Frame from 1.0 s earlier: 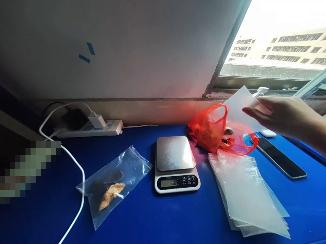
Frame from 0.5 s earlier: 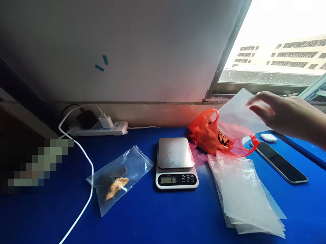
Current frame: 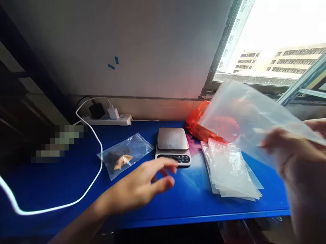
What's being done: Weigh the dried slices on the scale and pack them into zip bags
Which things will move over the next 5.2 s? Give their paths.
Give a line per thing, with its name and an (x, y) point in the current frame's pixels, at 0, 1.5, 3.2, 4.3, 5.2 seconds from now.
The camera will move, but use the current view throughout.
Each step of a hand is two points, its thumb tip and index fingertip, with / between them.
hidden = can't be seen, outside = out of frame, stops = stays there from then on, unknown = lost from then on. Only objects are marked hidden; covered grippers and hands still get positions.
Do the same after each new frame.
empty clear zip bag: (255, 123) (166, 185) (146, 163) hidden hidden
zip bag with dried slices: (125, 155) (125, 155) hidden (126, 161) (135, 189)
left hand: (170, 188)/(175, 175) (152, 151)/(154, 165) (119, 139)/(123, 151) (142, 147)/(145, 144) (155, 160)/(156, 162)
right hand: (268, 133)/(281, 124) (175, 149)/(173, 143) (201, 138)/(197, 139) (228, 130)/(230, 129) (160, 162)/(164, 155)

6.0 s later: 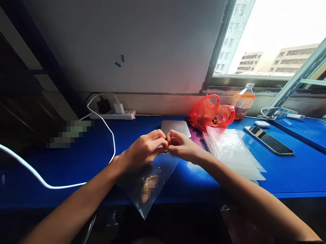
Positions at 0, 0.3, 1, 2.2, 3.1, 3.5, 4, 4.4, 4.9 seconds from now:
zip bag with dried slices: (148, 182) (148, 182) (145, 120) hidden hidden hidden hidden hidden hidden
empty clear zip bag: hidden hidden hidden (244, 114) (220, 90) (239, 84) (171, 113) (170, 117) (157, 172)
left hand: (166, 149)/(166, 152) (163, 147)/(164, 149) (131, 104)/(129, 115) (212, 110)/(210, 107) (182, 116)/(181, 114) (163, 126)/(162, 127) (151, 123)/(148, 124) (146, 121)/(145, 122) (152, 138)/(149, 140)
right hand: (166, 148)/(171, 143) (166, 149)/(168, 148) (177, 130)/(180, 129) (251, 126)/(263, 118) (232, 85)/(229, 80) (264, 76)/(263, 75) (190, 115)/(187, 115) (182, 125)/(182, 124) (186, 127)/(187, 118)

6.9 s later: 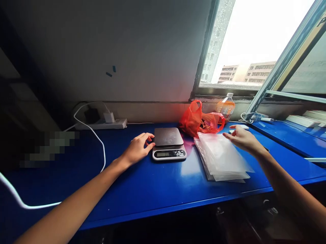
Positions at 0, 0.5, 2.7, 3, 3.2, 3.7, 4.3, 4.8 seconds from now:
digital kitchen scale: (169, 144) (163, 145) stops
handful of dried slices: hidden hidden hidden (203, 107) (160, 128) (160, 139) stops
left hand: (156, 145)/(155, 140) (149, 155)/(151, 134) (150, 161)/(151, 137) (139, 147)/(135, 129) (133, 149)/(132, 132) (141, 155)/(144, 138) (162, 133)/(164, 129) (150, 129)/(152, 120)
right hand: (225, 131)/(228, 130) (171, 147)/(172, 137) unknown

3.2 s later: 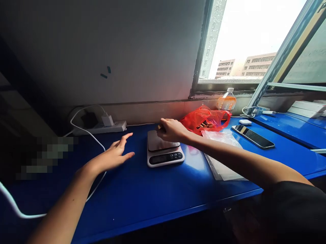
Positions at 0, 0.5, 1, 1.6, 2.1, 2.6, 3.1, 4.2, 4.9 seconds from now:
handful of dried slices: (161, 127) (162, 139) stops
small brown dried slice: hidden hidden hidden hidden hidden (153, 133) (147, 132) (148, 129) (146, 127)
left hand: (134, 151)/(132, 134) (143, 157)/(145, 139) (164, 134)/(165, 129) (151, 130)/(152, 121) (151, 134)/(152, 136) (154, 135)/(155, 134) (146, 135)/(146, 136) (145, 131)/(146, 130) (142, 130)/(144, 130)
right hand: (159, 131)/(161, 129) (158, 143)/(158, 129) (163, 126)/(163, 115) (143, 148)/(141, 120) (172, 133)/(176, 131) (178, 127)/(183, 136) (176, 127)/(180, 136) (174, 134)/(175, 138) (158, 148)/(159, 140)

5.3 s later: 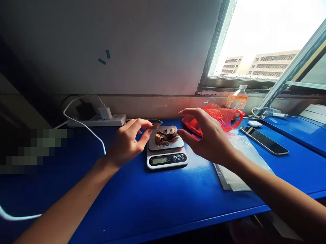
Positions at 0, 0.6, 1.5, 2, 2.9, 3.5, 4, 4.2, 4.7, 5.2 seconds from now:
broad brown dried slice: hidden hidden (159, 132) (156, 127) (167, 131) (166, 142) hidden hidden hidden hidden
dark dried slice: hidden hidden hidden hidden hidden hidden (173, 133) (173, 133) (173, 134) (174, 123)
left hand: (151, 131)/(153, 128) (149, 130)/(151, 129) (161, 131)/(154, 135) (153, 128)/(155, 125) (165, 136)/(166, 131) (167, 148)/(163, 143) (145, 132)/(145, 131) (145, 133)/(145, 133) stops
right hand: (178, 132)/(178, 117) (217, 121)/(217, 122) (225, 126)/(225, 126) (228, 128)/(227, 129) (171, 129)/(172, 133) (168, 150)/(165, 146) unknown

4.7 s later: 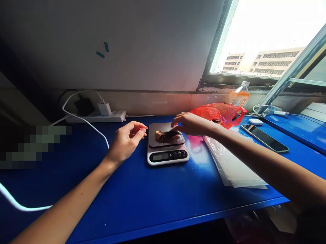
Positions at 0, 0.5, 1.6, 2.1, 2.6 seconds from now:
dark dried slice: (174, 131) (175, 119) (198, 118) hidden hidden
left hand: (147, 130)/(147, 130) (146, 130)/(146, 130) (106, 111)/(105, 109) (114, 115)/(113, 112) (122, 117)/(121, 115)
right hand: (176, 128)/(171, 129) (179, 120)/(175, 122) (202, 114)/(196, 113) (223, 114)/(221, 115) unknown

